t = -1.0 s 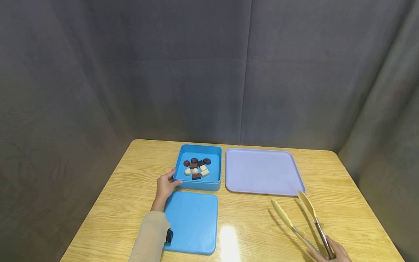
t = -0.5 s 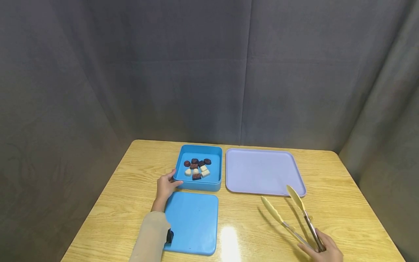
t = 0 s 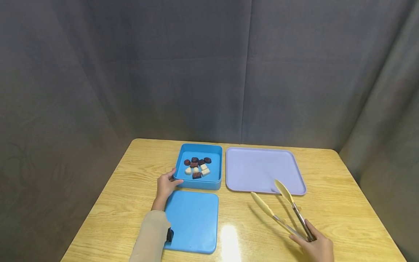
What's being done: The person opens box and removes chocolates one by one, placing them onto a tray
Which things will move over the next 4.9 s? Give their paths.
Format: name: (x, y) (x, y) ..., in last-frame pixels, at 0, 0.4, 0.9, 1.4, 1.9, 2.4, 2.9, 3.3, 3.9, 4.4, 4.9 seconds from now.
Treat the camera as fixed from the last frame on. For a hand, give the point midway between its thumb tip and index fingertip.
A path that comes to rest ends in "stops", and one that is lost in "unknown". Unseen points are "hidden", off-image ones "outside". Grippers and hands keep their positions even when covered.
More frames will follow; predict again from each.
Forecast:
yellow-tipped metal tongs: (285, 213) (277, 208) (270, 203) (264, 201) (261, 199) (252, 194) (245, 189) (239, 183) (229, 179) (223, 174) (220, 171)
right hand: (294, 222) (285, 216) (278, 211) (273, 208) (269, 206) (261, 200) (255, 195) (249, 189) (239, 184) (233, 178) (230, 175)

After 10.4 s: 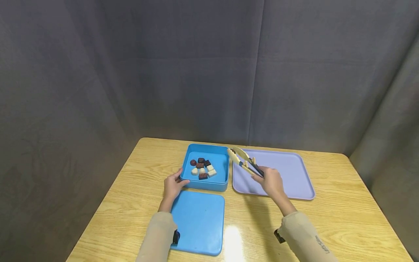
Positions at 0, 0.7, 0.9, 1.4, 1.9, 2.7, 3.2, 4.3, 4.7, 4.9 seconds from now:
yellow-tipped metal tongs: (245, 162) (253, 164) (253, 165) (252, 166) (251, 165) (252, 168) (253, 170) (254, 165) (248, 166) (244, 166)
dark oval chocolate: (234, 151) (243, 153) (244, 155) (242, 155) stops
right hand: (252, 169) (258, 171) (258, 172) (255, 173) (255, 174) (256, 177) (258, 179) (259, 173) (255, 173) (251, 173)

